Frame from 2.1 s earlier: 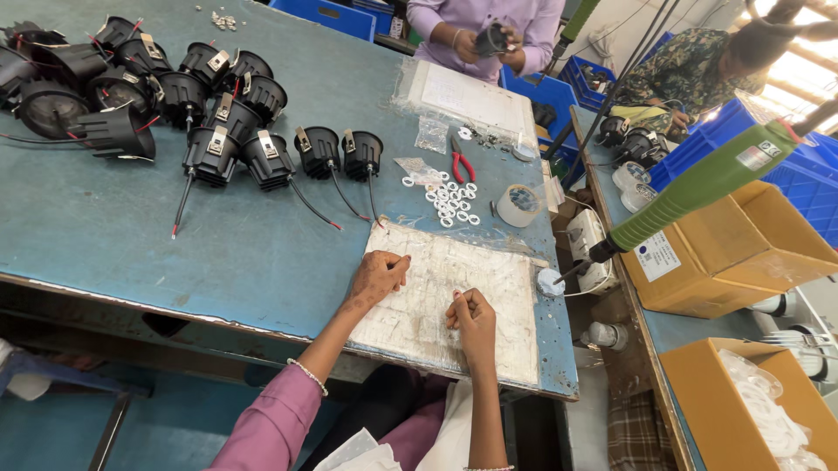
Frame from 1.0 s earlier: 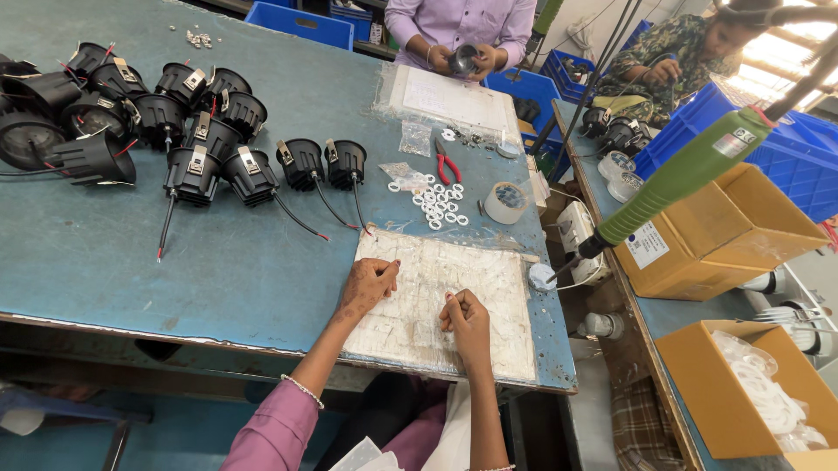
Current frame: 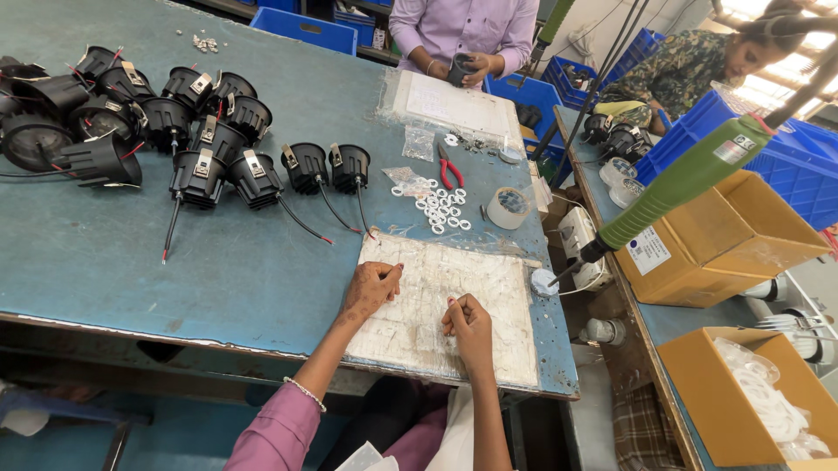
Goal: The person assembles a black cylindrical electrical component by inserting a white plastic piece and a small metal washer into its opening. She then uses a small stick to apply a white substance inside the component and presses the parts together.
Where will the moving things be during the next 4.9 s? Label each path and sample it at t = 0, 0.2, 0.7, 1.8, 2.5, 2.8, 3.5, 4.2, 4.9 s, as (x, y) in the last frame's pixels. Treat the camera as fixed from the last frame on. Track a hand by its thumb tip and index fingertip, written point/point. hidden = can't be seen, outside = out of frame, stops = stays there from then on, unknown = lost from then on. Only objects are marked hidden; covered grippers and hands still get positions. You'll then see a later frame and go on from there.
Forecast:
left hand: (402, 266)/(395, 294) (401, 267)/(394, 294) (402, 266)/(395, 293) (401, 265)/(395, 292) (400, 262)/(395, 289) (399, 263)/(395, 289) (395, 261)/(394, 262) (434, 302)/(440, 254) (437, 304)/(448, 264)
right hand: (451, 300)/(449, 315) (451, 300)/(449, 315) (452, 300)/(450, 315) (451, 300)/(449, 315) (452, 300)/(449, 315) (451, 300)/(450, 314) (452, 300)/(450, 315) (429, 308)/(433, 294) (426, 312)/(444, 269)

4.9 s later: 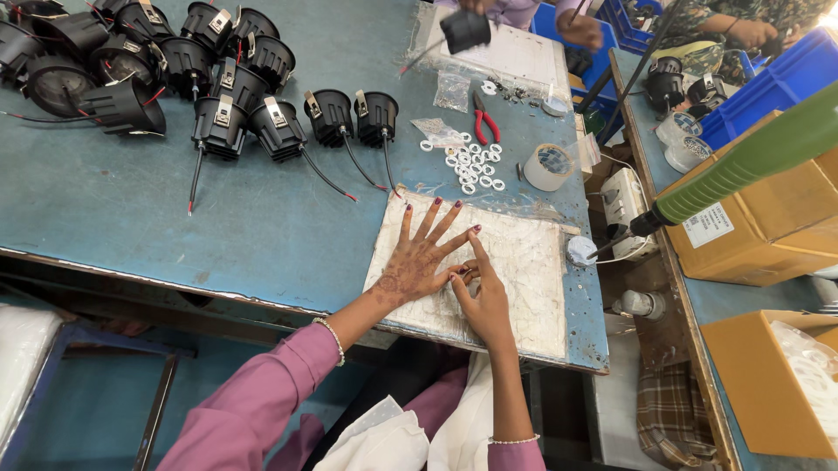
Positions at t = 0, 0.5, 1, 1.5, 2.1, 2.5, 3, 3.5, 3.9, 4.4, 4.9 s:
black cylindrical light housing with cable: (465, 31) (465, 31) (465, 31) (465, 31) (465, 31) (444, 85) (447, 63) (441, 288) (462, 317) (482, 345) (477, 345)
left hand: (464, 270)/(478, 229) (464, 271)/(477, 227) (461, 266)/(472, 222) (457, 252)/(459, 209) (448, 245)/(440, 210) (445, 243)/(436, 213) (442, 243)/(436, 218) (450, 274)/(467, 251) (455, 356)/(461, 285) (474, 357)/(444, 311) (464, 369)/(459, 305)
right hand: (451, 278)/(473, 233) (453, 279)/(462, 240) (456, 275)/(470, 240) (456, 269)/(463, 246) (473, 251)/(465, 251) (476, 105)/(485, 108) (492, 105)/(487, 106) (483, 311)/(475, 307) (491, 325)/(480, 314) (489, 340)/(490, 320) (479, 325)/(475, 309)

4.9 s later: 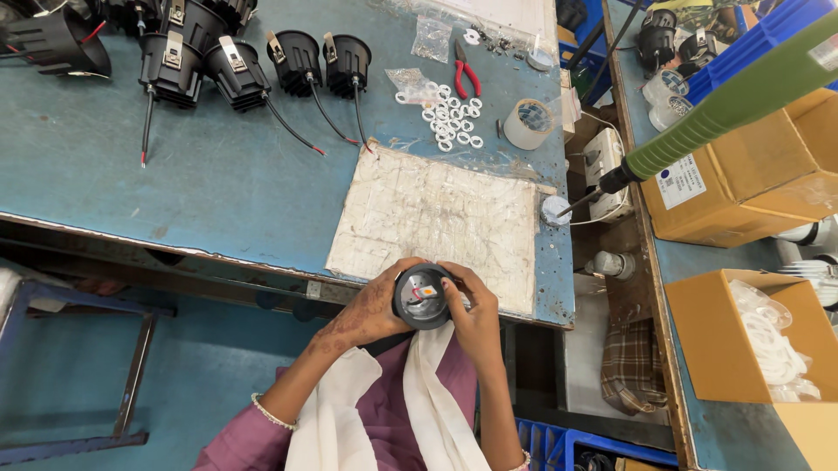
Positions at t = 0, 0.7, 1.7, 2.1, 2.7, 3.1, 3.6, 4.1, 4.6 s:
black cylindrical light housing with cable: (424, 296) (423, 285) (423, 270) (423, 276) (424, 283) (423, 286) (421, 291) (420, 297) (421, 280)
left hand: (428, 324)/(425, 262) (415, 320)/(428, 245) (427, 301)/(419, 238) (425, 308)/(415, 236) (419, 303)/(414, 240) (421, 302)/(415, 241) (418, 304)/(417, 241) (410, 310)/(420, 244) (417, 309)/(418, 243)
right hand: (444, 282)/(441, 265) (439, 266)/(436, 250) (438, 285)/(444, 253) (439, 290)/(454, 256) (409, 317)/(398, 324) (411, 325)/(407, 318) (409, 323)/(411, 305) (405, 327)/(401, 309) (410, 325)/(414, 318)

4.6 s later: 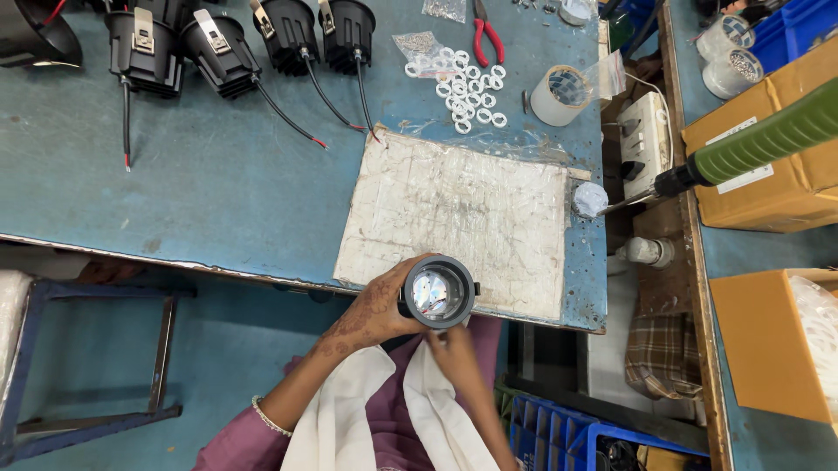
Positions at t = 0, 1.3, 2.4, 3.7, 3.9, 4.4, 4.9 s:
black cylindrical light housing with cable: (437, 292) (426, 296) (452, 324) (441, 268) (437, 272) (432, 280) (432, 280)
left hand: (434, 331)/(434, 254) (424, 326)/(432, 277) (461, 403)/(457, 297) (432, 310)/(447, 235) (426, 300)/(430, 220) (431, 268)/(435, 258) (427, 270)/(428, 260)
right hand: (427, 327)/(431, 319) (454, 363)/(434, 378) (460, 381)/(446, 387) (453, 259)/(451, 244) (453, 264)/(454, 252) (458, 276)/(458, 267) (495, 133)/(506, 110)

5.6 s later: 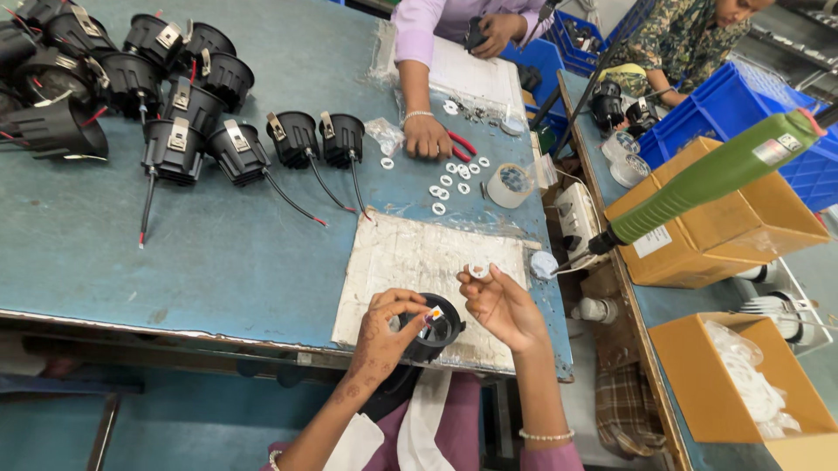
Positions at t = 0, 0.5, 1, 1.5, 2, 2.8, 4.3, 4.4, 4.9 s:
white plastic ring: (479, 270) (449, 312) (439, 318) (438, 317) (439, 319) (444, 335) (435, 330) stops
left hand: (426, 321)/(428, 313) (428, 323)/(430, 314) (421, 323)/(430, 314) (426, 326)/(431, 316) (431, 327)/(433, 319) (434, 341)/(432, 330) (429, 333)/(436, 318) stops
right hand: (495, 267)/(477, 274) (451, 325)/(450, 310) (435, 331)/(447, 311) (437, 329)/(445, 310) (448, 327)/(444, 317) (452, 339)/(454, 332) (444, 337)/(440, 326) stops

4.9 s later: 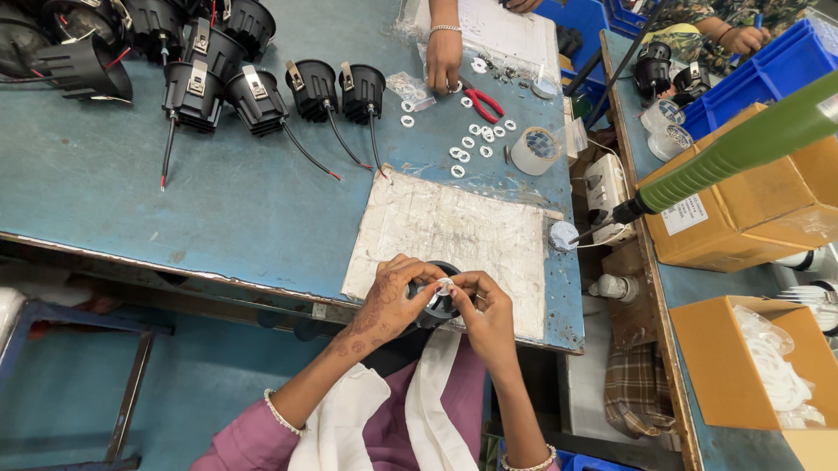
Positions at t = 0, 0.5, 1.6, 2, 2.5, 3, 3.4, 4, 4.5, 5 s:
small clear bag of screws: (434, 62) (434, 62) (434, 62) (434, 62) (424, 51) (427, 43) (477, 67) (510, 245) (504, 252) (487, 246)
right hand: (451, 290)/(450, 283) (453, 290)/(449, 282) (424, 318)/(457, 268) (480, 256)/(469, 236) (418, 71)/(433, 64) (427, 55)/(436, 59) (491, 83)/(488, 85) (530, 236)/(520, 235) (518, 242)/(513, 240) (492, 237)/(502, 238)

